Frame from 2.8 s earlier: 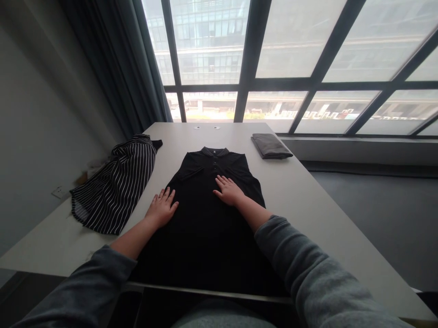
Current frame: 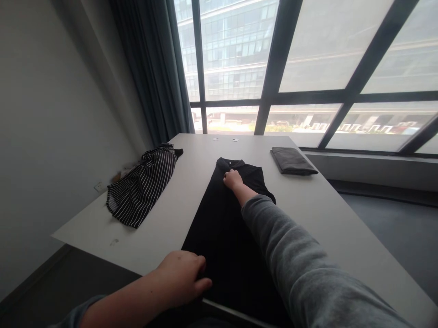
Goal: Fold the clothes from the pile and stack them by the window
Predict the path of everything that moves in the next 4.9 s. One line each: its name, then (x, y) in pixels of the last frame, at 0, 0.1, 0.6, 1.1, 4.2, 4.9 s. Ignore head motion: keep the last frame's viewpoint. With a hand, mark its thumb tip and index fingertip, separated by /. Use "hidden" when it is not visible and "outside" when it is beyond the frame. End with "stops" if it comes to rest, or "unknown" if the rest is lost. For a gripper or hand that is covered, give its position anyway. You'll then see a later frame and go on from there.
black polo shirt: (229, 228) (230, 228) (226, 222) (226, 222) (223, 215) (221, 208)
left hand: (207, 280)/(202, 274) (209, 264)/(205, 264) (211, 254)/(216, 231) (212, 266)/(216, 235) (225, 281)/(227, 282) (220, 259)/(228, 247)

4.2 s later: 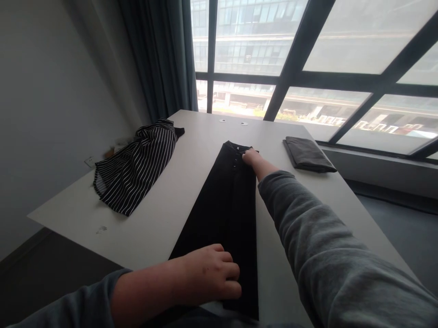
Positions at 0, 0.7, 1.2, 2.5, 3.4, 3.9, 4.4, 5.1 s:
left hand: (229, 288)/(231, 291) (222, 259)/(232, 247) (219, 247)/(221, 227) (254, 265)/(257, 235) (188, 279)/(199, 263) (200, 278)/(205, 278) (204, 280)/(209, 280) (208, 277)/(220, 255)
right hand: (241, 154)/(243, 154) (239, 153)/(244, 148) (245, 167)/(239, 166) (243, 155)/(247, 148) (236, 223)/(229, 210) (229, 294)/(226, 290) (233, 304)/(227, 302) (221, 295)/(216, 294)

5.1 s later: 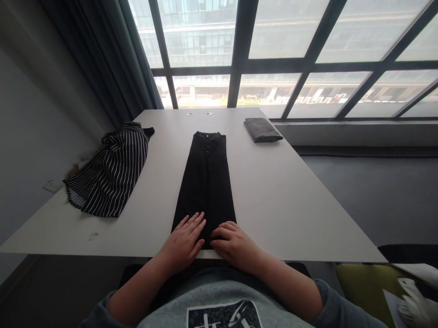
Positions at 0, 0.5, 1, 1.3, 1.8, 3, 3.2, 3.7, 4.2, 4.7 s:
left hand: (202, 240)/(208, 222) (201, 215)/(204, 200) (204, 217)/(205, 200) (204, 218)/(206, 201) (202, 166)/(201, 158) unknown
right hand: (213, 247)/(210, 248) (215, 220)/(208, 204) (211, 227)/(207, 205) (211, 228)/(207, 206) (216, 162)/(218, 152) (210, 147)/(215, 140) (210, 147)/(214, 140) (215, 145)/(217, 139) (215, 142)/(217, 141) (214, 141)/(213, 141)

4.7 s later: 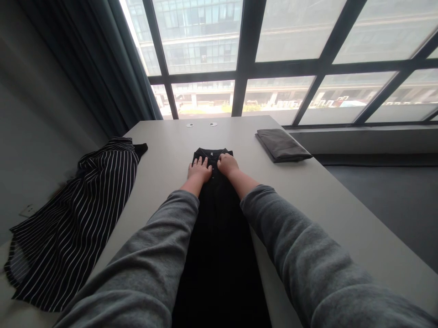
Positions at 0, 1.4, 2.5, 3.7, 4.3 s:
black polo shirt: (217, 223) (217, 223) (212, 233) (219, 264) (217, 244)
left hand: (211, 165)/(206, 158) (200, 261)/(212, 237) outside outside (174, 289)/(177, 271)
right hand: (220, 160)/(219, 160) (216, 177)/(211, 173) outside/(243, 326) outside (266, 272)/(260, 267)

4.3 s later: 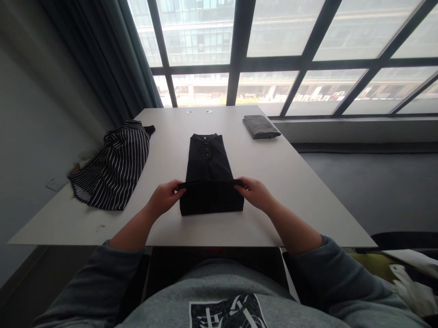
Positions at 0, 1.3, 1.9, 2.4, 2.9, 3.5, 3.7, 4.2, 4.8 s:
black polo shirt: (209, 179) (209, 175) (209, 175) (210, 175) (210, 171) (211, 185) (211, 186) stops
left hand: (186, 189)/(186, 187) (196, 189)/(201, 179) (194, 144)/(192, 138) (196, 137)/(193, 130) (195, 133)/(192, 129) (191, 156)/(194, 156) (188, 160)/(194, 161) (207, 159)/(207, 150) (195, 152)/(191, 146)
right hand: (236, 187)/(233, 186) (222, 197)/(217, 185) (221, 143)/(221, 138) (219, 136)/(221, 126) (219, 133)/(218, 127) (228, 155)/(221, 155) (230, 158)/(221, 160) (212, 157)/(214, 147) (219, 154)/(226, 147)

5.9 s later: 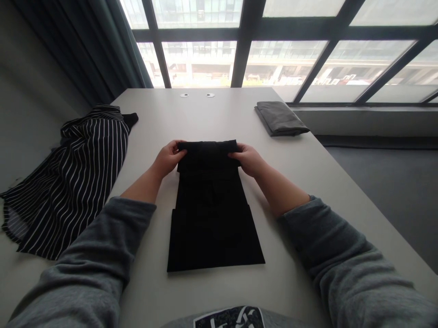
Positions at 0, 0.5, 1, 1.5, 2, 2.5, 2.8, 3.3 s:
black polo shirt: (212, 204) (213, 214) (213, 226) (213, 227) (213, 231) (213, 231) (213, 231) (216, 235)
left hand: (188, 152)/(186, 145) (181, 181)/(178, 175) (170, 244)/(179, 254) (164, 263)/(177, 274) (217, 233)/(219, 207) (184, 213)/(173, 195) (186, 213)/(180, 195) (181, 217)/(167, 211)
right hand: (228, 157)/(225, 148) (238, 176)/(238, 169) (261, 233)/(244, 243) (263, 252)/(243, 261) (224, 230)/(220, 203) (234, 216)/(246, 194) (235, 219)/(238, 197) (244, 226)/(251, 202)

